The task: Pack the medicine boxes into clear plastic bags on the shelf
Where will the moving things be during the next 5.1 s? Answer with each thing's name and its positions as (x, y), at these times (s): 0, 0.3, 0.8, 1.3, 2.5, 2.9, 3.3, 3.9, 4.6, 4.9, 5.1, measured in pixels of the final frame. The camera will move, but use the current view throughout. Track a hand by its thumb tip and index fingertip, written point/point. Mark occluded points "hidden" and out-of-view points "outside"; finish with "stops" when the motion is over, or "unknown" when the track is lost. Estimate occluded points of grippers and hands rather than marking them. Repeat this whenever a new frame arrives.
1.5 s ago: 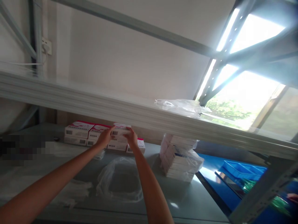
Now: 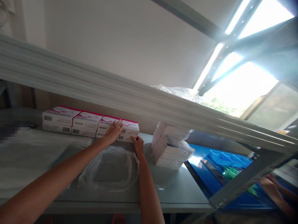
clear plastic bag: (110, 169) (110, 169) (110, 169) (110, 169) (105, 166) (105, 168) (104, 171) (101, 176) (115, 181) (118, 185) (119, 183)
left hand: (119, 131)/(125, 126) (119, 131)/(125, 126) (119, 132)/(125, 126) (98, 139)/(98, 140) (86, 161)/(92, 146) (88, 168)/(93, 153) (84, 171)/(82, 171) (75, 176)/(78, 173) (75, 169)/(82, 156) (84, 190)/(90, 160) (92, 185)/(90, 167)

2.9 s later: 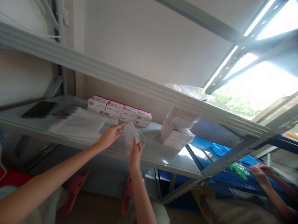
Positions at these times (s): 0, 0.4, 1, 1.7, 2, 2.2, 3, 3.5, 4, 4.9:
clear plastic bag: (133, 136) (132, 137) (134, 136) (142, 139) (144, 141) (143, 142) (140, 141) (135, 136) (132, 134) (126, 128)
left hand: (124, 134)/(125, 126) (122, 135)/(121, 135) (119, 135)/(120, 134) (121, 130)/(122, 125) (125, 142)/(124, 129) (128, 141)/(124, 134) (122, 126)/(120, 126) (122, 117)/(119, 118) (121, 114)/(119, 114) (116, 119)/(113, 118)
right hand: (134, 142)/(134, 140) (135, 143)/(132, 142) (150, 138)/(151, 128) (161, 131)/(158, 126) (162, 132)/(159, 128) (162, 133)/(160, 128) (171, 137)/(169, 134) (166, 146)/(166, 137) (167, 137)/(164, 137) (133, 138)/(132, 136)

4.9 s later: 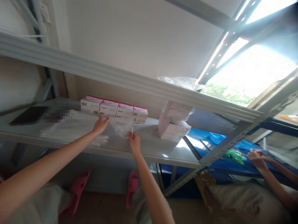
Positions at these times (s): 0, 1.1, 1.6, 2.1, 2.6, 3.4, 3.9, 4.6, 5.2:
clear plastic bag: (122, 126) (130, 135) (126, 135) (131, 135) (133, 141) (135, 141) (135, 141) (135, 142) (141, 140)
left hand: (110, 118)/(107, 117) (124, 137)/(124, 137) (116, 133)/(118, 133) (102, 137)/(110, 137) (114, 156)/(122, 145) (122, 156)/(127, 154) (116, 137)/(113, 135) (115, 132)/(113, 132) (129, 146)/(132, 138)

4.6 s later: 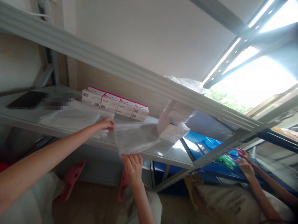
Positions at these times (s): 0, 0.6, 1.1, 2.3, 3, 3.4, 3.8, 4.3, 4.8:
clear plastic bag: (134, 138) (141, 137) (138, 138) (134, 138) (129, 138) (125, 139) (126, 140) (93, 127) (72, 119)
left hand: (115, 126)/(113, 126) (128, 141)/(131, 133) (131, 144)/(130, 133) (127, 134)/(121, 125) (117, 139)/(121, 137) (117, 156)/(119, 159) (117, 153)/(121, 157) (74, 137)/(81, 142) (52, 122)/(63, 127)
right hand: (124, 158)/(122, 156) (132, 130)/(134, 121) (149, 145)/(151, 138) (143, 127)/(145, 124) (135, 122)/(132, 121) (117, 127)/(117, 123) (121, 122)/(123, 122) (95, 100)/(97, 104) (73, 99)/(75, 100)

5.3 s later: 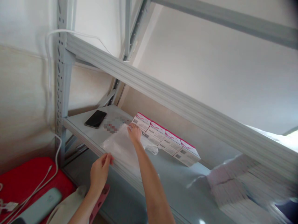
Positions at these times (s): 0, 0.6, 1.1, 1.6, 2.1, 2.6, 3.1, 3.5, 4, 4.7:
clear plastic bag: (123, 149) (126, 151) (132, 151) (132, 150) (125, 150) (126, 150) (127, 150) (123, 148) stops
left hand: (111, 154)/(112, 163) (123, 138)/(124, 134) (121, 139)/(125, 131) (122, 144)/(124, 135) (125, 143)/(124, 134) (125, 143)/(124, 135) (123, 140)/(124, 132) (112, 144)/(109, 137) (110, 145)/(112, 137) (120, 149)/(121, 138)
right hand: (129, 128)/(129, 126) (130, 124)/(132, 122) (126, 129)/(128, 124) (124, 132)/(129, 127) (133, 139)/(136, 134) (139, 147)/(146, 138) (145, 174)/(147, 163) (129, 130)/(129, 124) (128, 126)/(127, 127) (136, 128)/(135, 121)

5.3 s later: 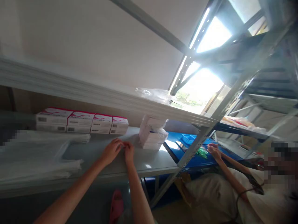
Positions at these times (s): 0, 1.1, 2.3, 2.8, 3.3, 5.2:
bagged bundle of white boxes: (154, 139) (154, 139) (154, 139) (153, 139) (147, 139) (112, 148)
left hand: (119, 147)/(124, 148) (117, 150)/(123, 150) (112, 141)/(105, 134) (109, 141)/(103, 134) (142, 128)/(141, 125) (84, 164)/(97, 164)
right hand: (126, 147)/(121, 144) (124, 147)/(118, 145) (163, 132)/(159, 126) (161, 129)/(160, 129) (152, 126)/(148, 127) (127, 158)/(130, 162)

